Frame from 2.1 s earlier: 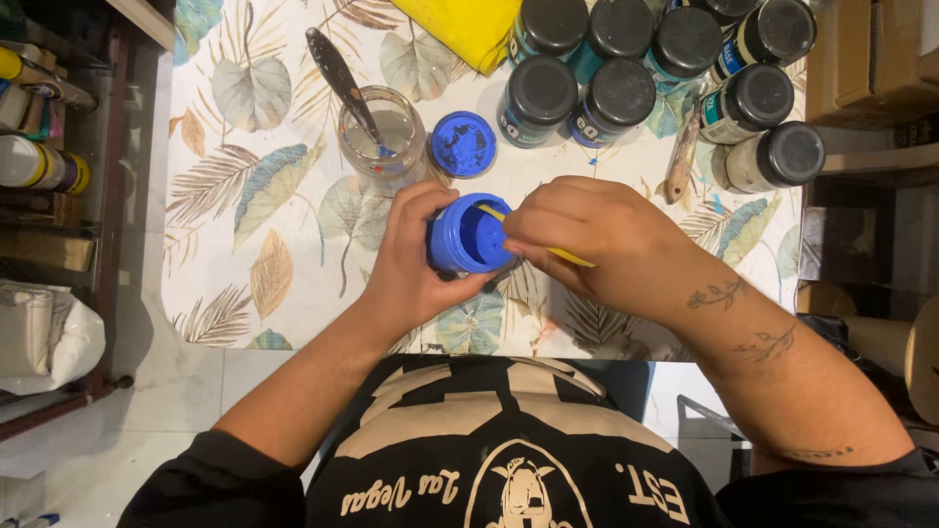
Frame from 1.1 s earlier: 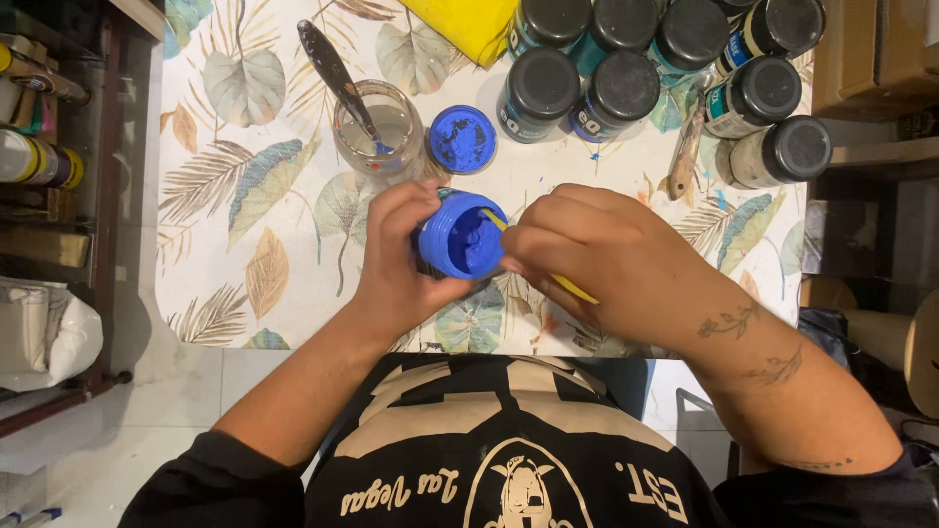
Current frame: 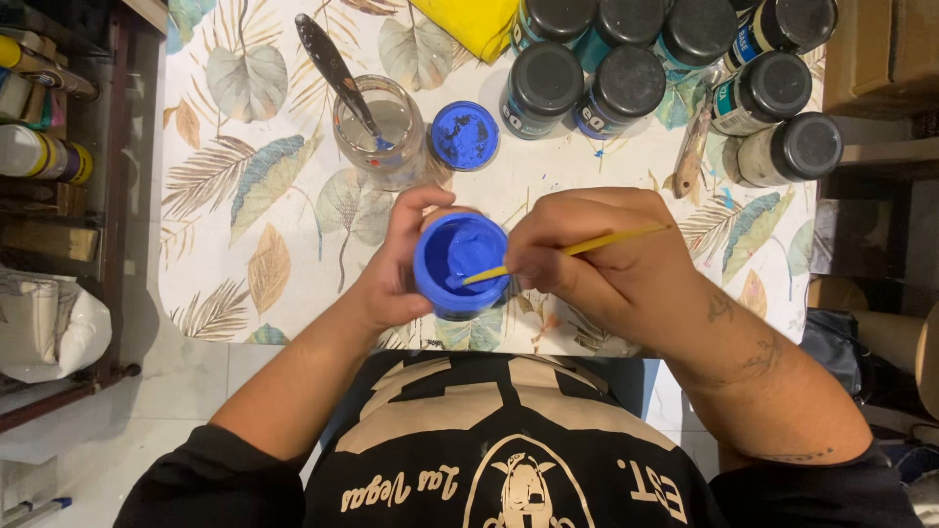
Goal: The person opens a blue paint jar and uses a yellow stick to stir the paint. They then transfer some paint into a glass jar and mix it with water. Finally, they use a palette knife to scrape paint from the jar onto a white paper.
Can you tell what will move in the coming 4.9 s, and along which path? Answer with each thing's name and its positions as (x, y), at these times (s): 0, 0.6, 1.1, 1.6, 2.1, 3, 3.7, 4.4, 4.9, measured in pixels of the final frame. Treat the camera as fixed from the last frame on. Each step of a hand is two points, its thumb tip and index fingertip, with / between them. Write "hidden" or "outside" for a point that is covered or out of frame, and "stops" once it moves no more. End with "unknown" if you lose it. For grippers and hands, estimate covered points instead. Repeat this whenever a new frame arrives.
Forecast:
blue paint jar: (461, 264) (435, 270) (443, 247) (436, 232) (438, 229) (442, 223) (438, 229) (427, 250) (444, 289)
yellow stirring stick: (569, 251) (530, 267) (548, 254) (548, 233) (543, 233) (568, 275) (566, 257) (553, 260) (535, 252)
left hand: (431, 304)/(450, 202) (387, 205)/(473, 232) (390, 199)/(486, 239) (380, 188)/(477, 237) (389, 192)/(472, 211) (405, 259)/(408, 189) (376, 233)/(453, 195) (407, 202)/(488, 265) (471, 229)/(488, 263)
right hand: (515, 254)/(511, 270) (489, 293)/(479, 276) (501, 265)/(510, 250) (507, 240)/(491, 224) (510, 239)/(493, 229) (538, 247)/(549, 254) (547, 239)/(533, 232) (527, 244)/(514, 237) (490, 274)/(474, 275)

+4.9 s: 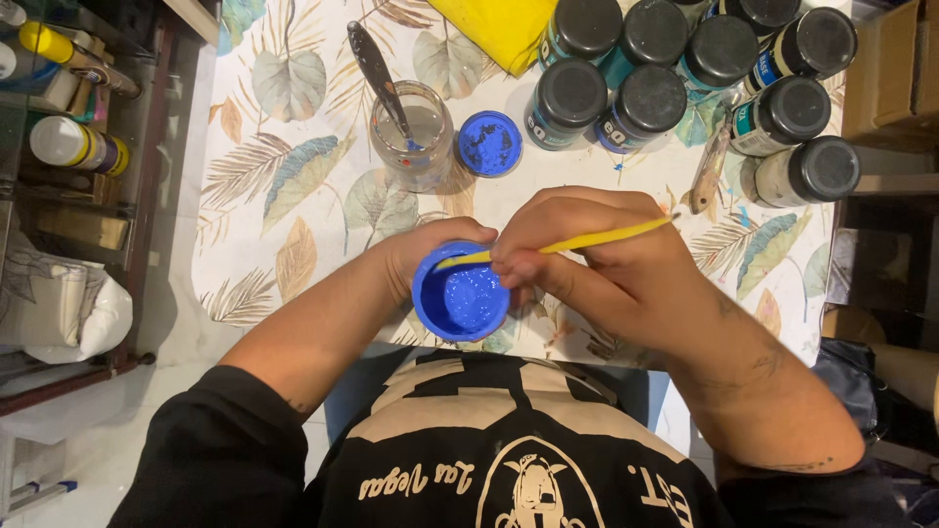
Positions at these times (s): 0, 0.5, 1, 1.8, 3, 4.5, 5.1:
blue paint jar: (461, 290) (469, 248) (481, 241) (484, 235) (480, 237) (480, 238) (491, 251)
yellow stirring stick: (558, 246) (597, 305) (608, 249) (583, 235) (596, 222) (632, 209) (579, 216)
left hand: (490, 234)/(505, 268) (438, 203)/(497, 223) (487, 300)/(486, 195) (505, 270)/(474, 199) (500, 276)/(469, 203) (500, 278)/(471, 204) (508, 294)/(490, 213)
right hand: (515, 264)/(499, 266) (562, 304)/(548, 283) (597, 252)/(581, 247) (594, 233)/(571, 234) (622, 220)/(600, 219) (662, 197)/(642, 198) (611, 201)/(589, 207)

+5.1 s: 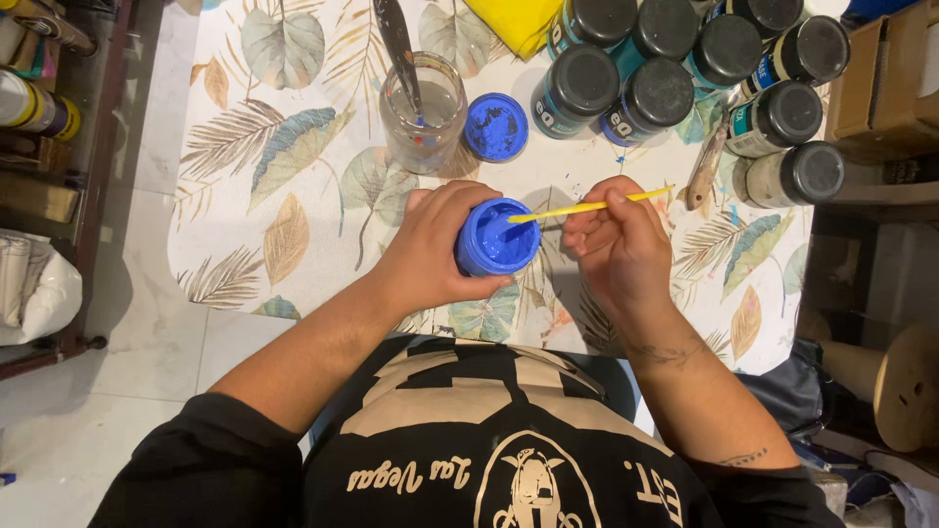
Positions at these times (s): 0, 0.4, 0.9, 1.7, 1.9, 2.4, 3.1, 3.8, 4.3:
blue paint jar: (497, 238) (492, 234) (498, 239) (498, 236) (495, 235) (486, 237) (487, 230) (493, 234) (477, 226)
yellow stirring stick: (584, 207) (604, 210) (597, 195) (616, 213) (647, 208) (626, 231) (633, 256) (622, 219) (692, 114)
left hand: (512, 282)/(498, 198) (507, 275)/(490, 194) (510, 274)/(498, 199) (508, 271)/(495, 196) (506, 267)/(491, 194) (499, 284)/(489, 193) (506, 273)/(481, 186) (507, 267)/(488, 193) (491, 265)/(466, 187)
right hand: (617, 192)/(594, 198) (635, 194)/(615, 199) (622, 170)/(604, 184) (641, 185)/(620, 198) (683, 182)/(661, 193) (676, 224)/(641, 226) (651, 251)/(619, 246) (654, 201)/(630, 210) (710, 100)/(691, 97)

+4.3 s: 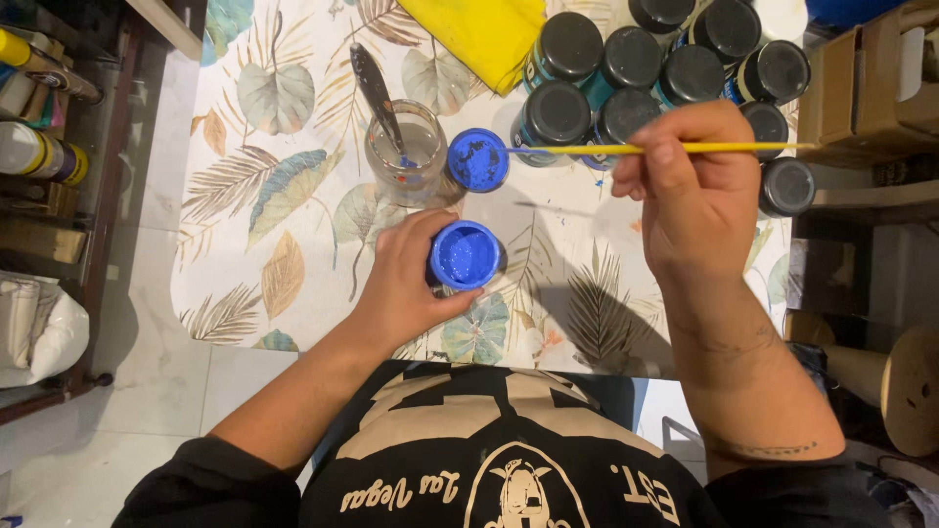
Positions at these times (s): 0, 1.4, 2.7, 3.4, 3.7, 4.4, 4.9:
blue paint jar: (464, 257) (452, 266) (496, 280) (411, 284) (330, 240) (358, 65) (380, 71)
black jar lid with blue paint inside: (477, 160) (470, 165) (548, 241) (569, 260) (544, 272) (529, 206) (455, 35)
yellow stirring stick: (653, 148) (408, 117) stops
left hand: (480, 293)/(452, 221) (472, 306)/(451, 229) (507, 321)/(495, 242) (422, 328)/(391, 247) (371, 272)/(298, 199) (400, 97)/(336, 29) (417, 100)/(363, 34)
right hand: (662, 139)/(647, 135) (477, 210)/(457, 135) (590, 216)/(555, 229) (614, 233)/(552, 219) (580, 243)/(519, 237) (563, 176)/(505, 169) outside

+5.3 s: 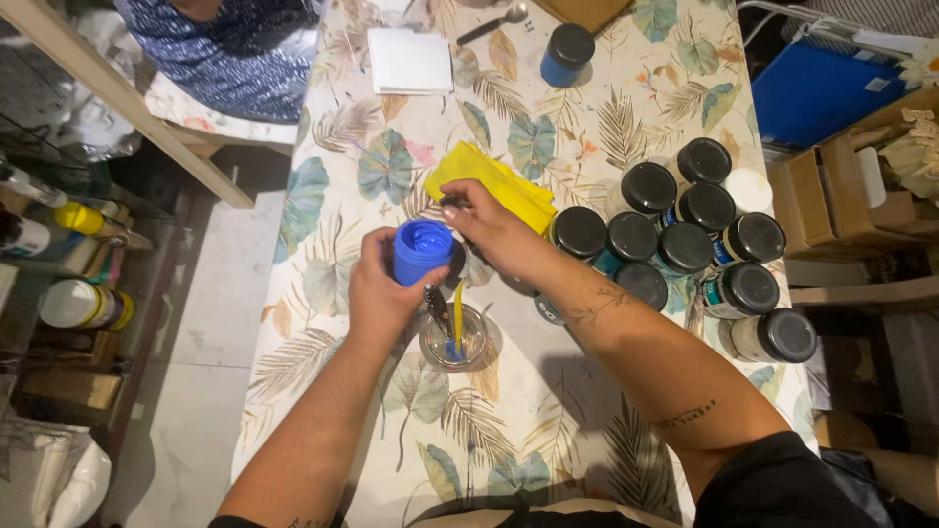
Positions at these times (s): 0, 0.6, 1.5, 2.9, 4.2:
blue paint jar: (421, 254) (400, 256) (392, 252) (408, 262) (504, 190)
black jar lid with blue paint inside: (455, 207) (406, 234) (395, 226) (422, 251) (521, 182)
left hand: (444, 271)/(392, 235) (422, 275)/(395, 226) (430, 265)/(373, 228) (367, 235)/(411, 233) (385, 247)/(428, 230)
right hand: (448, 208)/(443, 192) (395, 250)/(379, 223) (383, 239)/(378, 206) (408, 272)/(391, 222) (532, 214)/(499, 149)

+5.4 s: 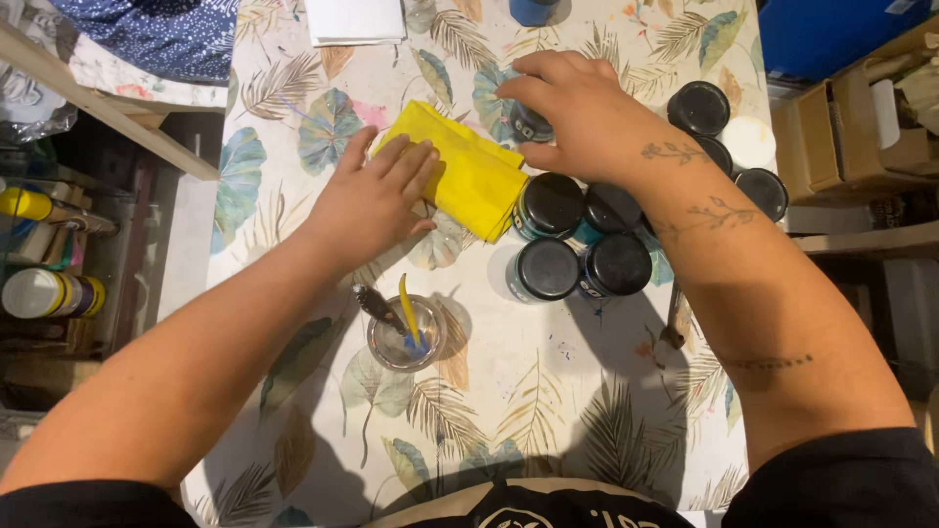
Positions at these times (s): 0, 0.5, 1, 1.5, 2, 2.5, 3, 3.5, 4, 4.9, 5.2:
blue paint jar: (531, 117) (536, 142) stops
yellow stirring stick: (408, 311) (408, 316) (476, 402) (495, 454) (474, 462) (492, 435) (484, 459) (494, 433) (514, 454) (532, 430) (520, 442)
clear glass jar: (406, 334) (407, 340) (463, 420) (475, 434) (471, 428) (475, 452) stops
dark-handled palette knife: (381, 311) (380, 309) (459, 414) (509, 447) (508, 438) (514, 409) (462, 403) (445, 393) (462, 381) (456, 363) (455, 367)
left hand: (434, 226)/(434, 155) (442, 376)/(399, 290) (495, 449)/(461, 362) (503, 458)/(468, 373) (495, 451)/(462, 368) (496, 457)/(477, 409) (469, 423)/(455, 402) (458, 408)/(448, 390) (474, 399)/(457, 376) (464, 374)/(457, 360) (465, 378)/(459, 365)
right hand: (528, 152)/(501, 96) (400, 339)/(386, 296) (462, 435)/(437, 400) (511, 454)/(478, 436) (501, 446)/(493, 432) (494, 411)/(517, 403) (499, 493)/(502, 420) (505, 449)/(491, 450) (532, 455)/(514, 459) (562, 432)/(541, 436) (535, 443)/(524, 445)

